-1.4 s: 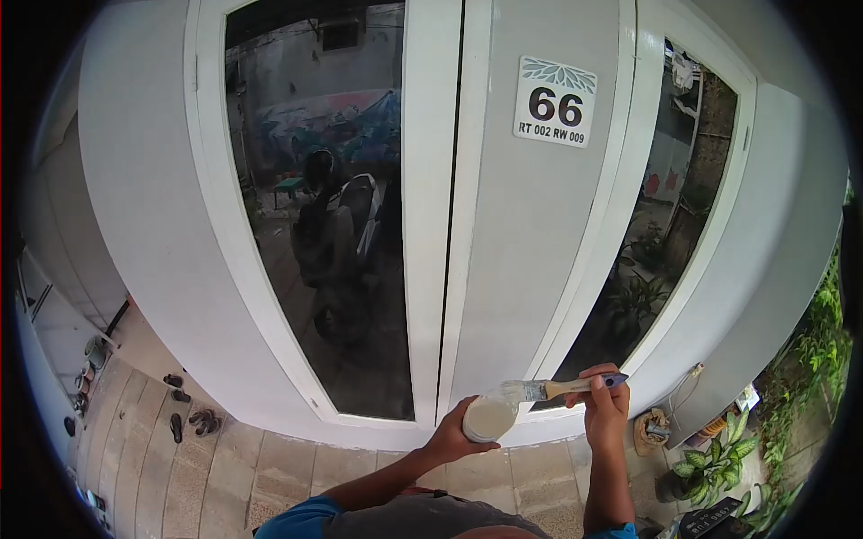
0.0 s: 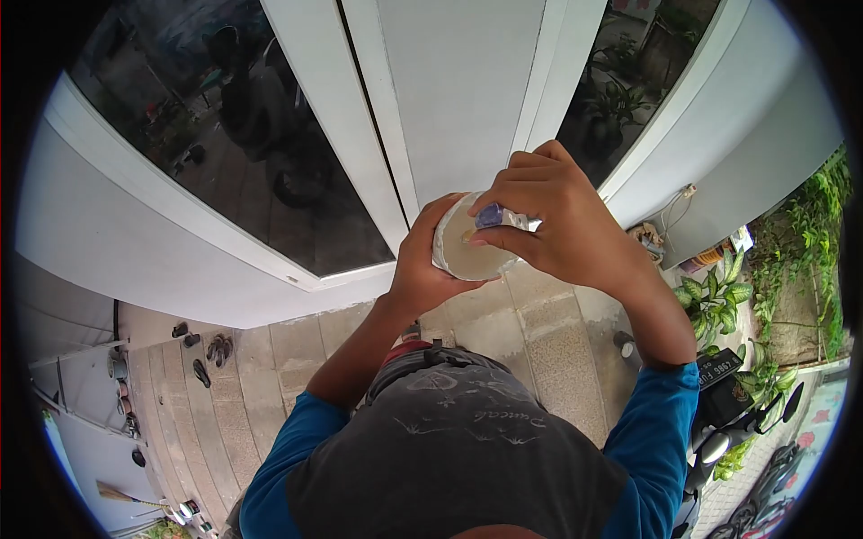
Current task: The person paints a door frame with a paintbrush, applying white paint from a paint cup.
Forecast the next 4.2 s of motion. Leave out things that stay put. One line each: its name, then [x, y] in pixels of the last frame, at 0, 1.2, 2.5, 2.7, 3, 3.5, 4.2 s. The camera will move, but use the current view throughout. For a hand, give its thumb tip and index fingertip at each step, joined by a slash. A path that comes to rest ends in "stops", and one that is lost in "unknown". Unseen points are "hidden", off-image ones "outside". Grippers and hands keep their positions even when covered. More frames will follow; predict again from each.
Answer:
plastic cup of white paint: [465, 239] [465, 222] [448, 224] [435, 212] [406, 196] [366, 186] [344, 190]
paintbrush with blue-tipped wooden handle: [483, 222] [488, 222] [493, 201] [495, 160] [466, 137] [350, 162] [327, 167]
left hand: [498, 285]/[464, 198] [490, 265]/[456, 195] [472, 264]/[432, 201] [455, 251]/[414, 193] [434, 231]/[392, 175] [394, 216]/[357, 159] [372, 213]/[331, 162]
right hand: [483, 245]/[484, 216] [484, 229]/[493, 211] [506, 177]/[514, 169] [524, 135]/[515, 142] [497, 108]/[488, 117] [347, 174]/[347, 156] [327, 173]/[329, 162]

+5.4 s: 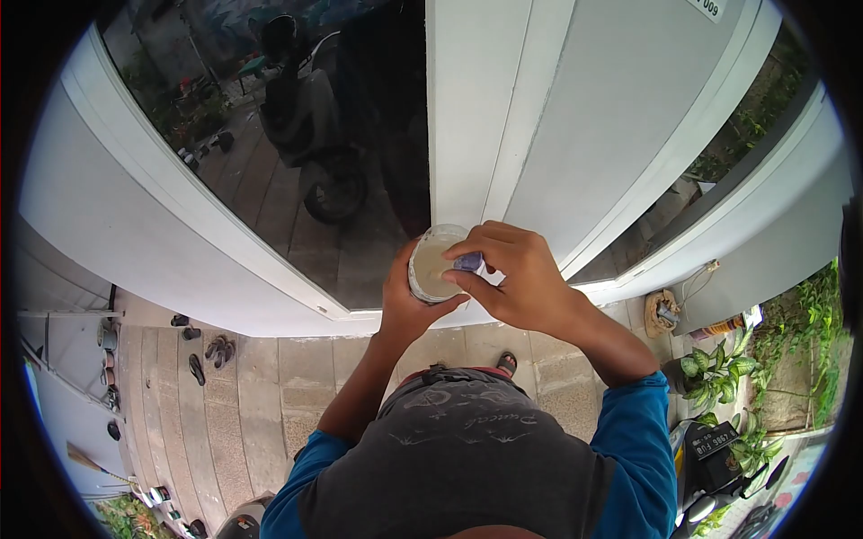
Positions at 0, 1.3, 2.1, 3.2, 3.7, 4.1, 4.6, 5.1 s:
plastic cup of white paint: [436, 264] [453, 265] [515, 256] [500, 275] [466, 289] stops
paintbrush with blue-tipped wooden handle: [460, 264] [482, 263] [569, 238] [685, 4] hidden outside outside hidden
left hand: [465, 297]/[425, 238] [481, 299]/[441, 241] [544, 283]/[497, 234] [536, 300]/[479, 261] [501, 319]/[448, 279] [499, 317]/[446, 277] stops
right hand: [453, 280]/[454, 261] [474, 273]/[479, 252] [571, 235]/[570, 221] [746, 14]/outside unknown

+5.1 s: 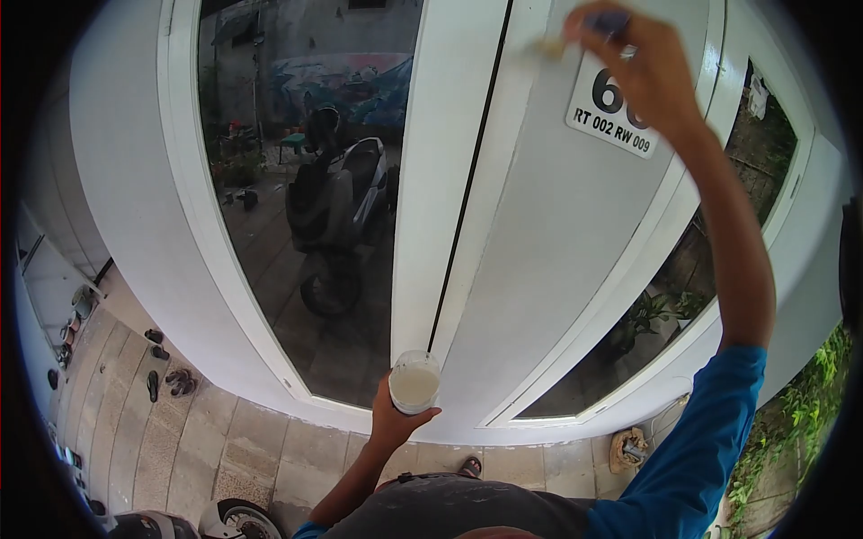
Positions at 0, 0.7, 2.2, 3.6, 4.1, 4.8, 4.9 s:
paintbrush with blue-tipped wooden handle: [566, 38] [557, 64] [593, 29] hidden [558, 72] [566, 56] [562, 65]
right hand: [572, 35]/[568, 24] [556, 63]/[555, 53] [593, 31]/[597, 24] outside [561, 67]/[561, 56] [562, 52]/[566, 39] outside

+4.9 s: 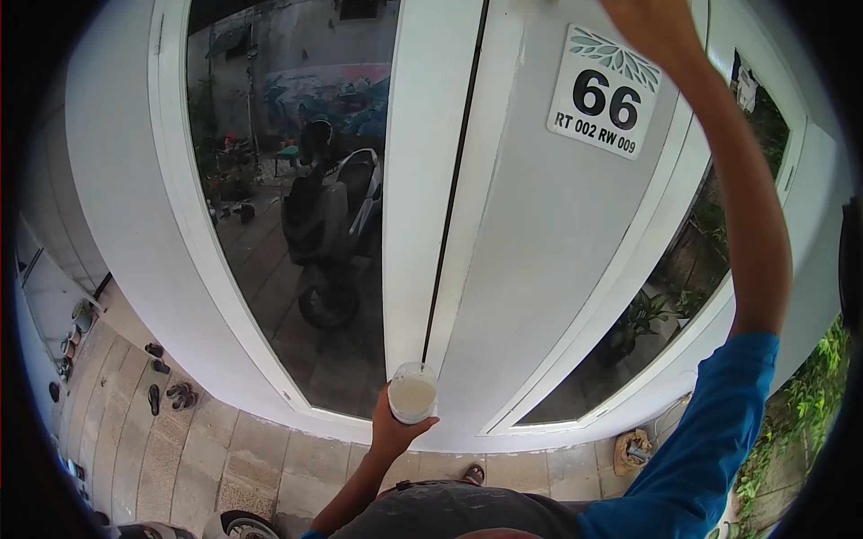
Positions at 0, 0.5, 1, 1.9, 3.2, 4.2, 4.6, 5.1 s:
paintbrush with blue-tipped wooden handle: [536, 70] [513, 129] [530, 49] [475, 270] hidden [499, 140] [502, 155] [506, 173]
right hand: outside [515, 134]/[511, 121] [531, 56]/[525, 47] [484, 274]/[480, 264] [520, 5]/outside [499, 133]/[499, 116] outside [510, 185]/[507, 165]

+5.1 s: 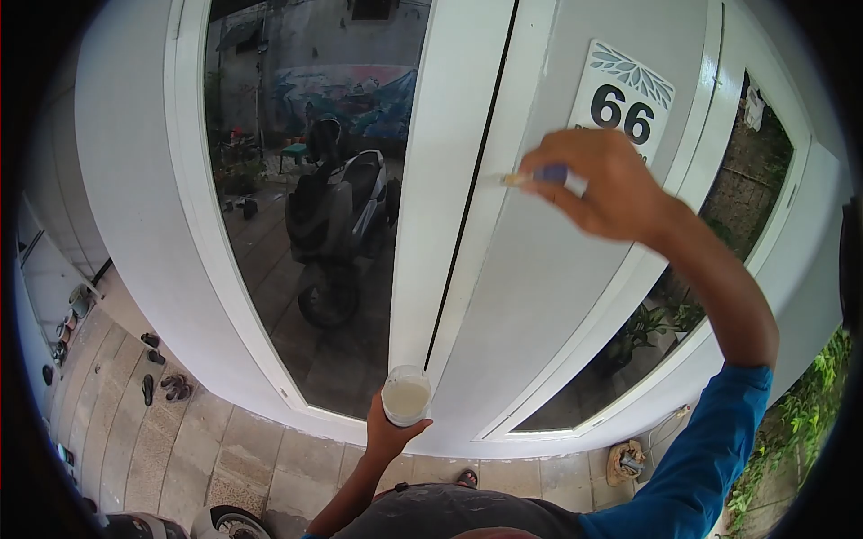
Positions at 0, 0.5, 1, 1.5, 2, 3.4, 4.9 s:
plastic cup of white paint: [406, 396] [407, 397] [406, 398] [404, 399] [404, 401] [391, 408] [386, 407]
paintbrush with blue-tipped wooden handle: [527, 178] [518, 186] [509, 194] [516, 129] [546, 91] [489, 265] [522, 219]
left hand: [430, 423]/[393, 386] [432, 423]/[396, 388] [430, 425]/[393, 388] [429, 427]/[393, 390] [429, 427]/[393, 391] [416, 434]/[380, 397] [408, 434]/[376, 397]
right hand: [531, 189]/[529, 170] outside [509, 201]/[508, 189] [520, 168]/[516, 155] [546, 100]/[543, 77] [490, 275]/[490, 264] [522, 241]/[518, 232]

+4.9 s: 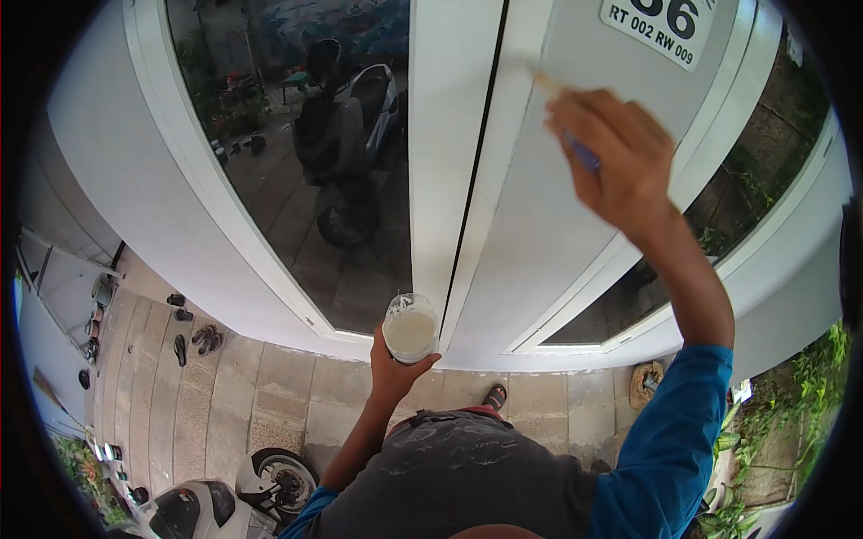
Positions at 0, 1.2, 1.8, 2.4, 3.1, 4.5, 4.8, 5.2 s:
plastic cup of white paint: [411, 329] [421, 348] [457, 345] [461, 342] [457, 336] [458, 336] [463, 333] [476, 322]
paintbrush with blue-tipped wooden handle: [560, 101] [555, 256] [529, 316] [482, 329] [506, 317] [495, 337] [504, 331] [527, 309]
left hand: [436, 357]/[399, 319] [446, 376]/[405, 328] [473, 371]/[429, 312] [480, 363]/[436, 307] [469, 361]/[426, 306] [475, 360]/[429, 306] [479, 358]/[432, 306] [492, 347]/[446, 295]
right hand: [562, 129]/[557, 116] [577, 252]/[578, 244] [542, 312]/[546, 305] [480, 334]/[481, 321] [524, 302]/[526, 296] [497, 337]/[502, 327] [508, 327]/[513, 318] [536, 304]/[540, 296]

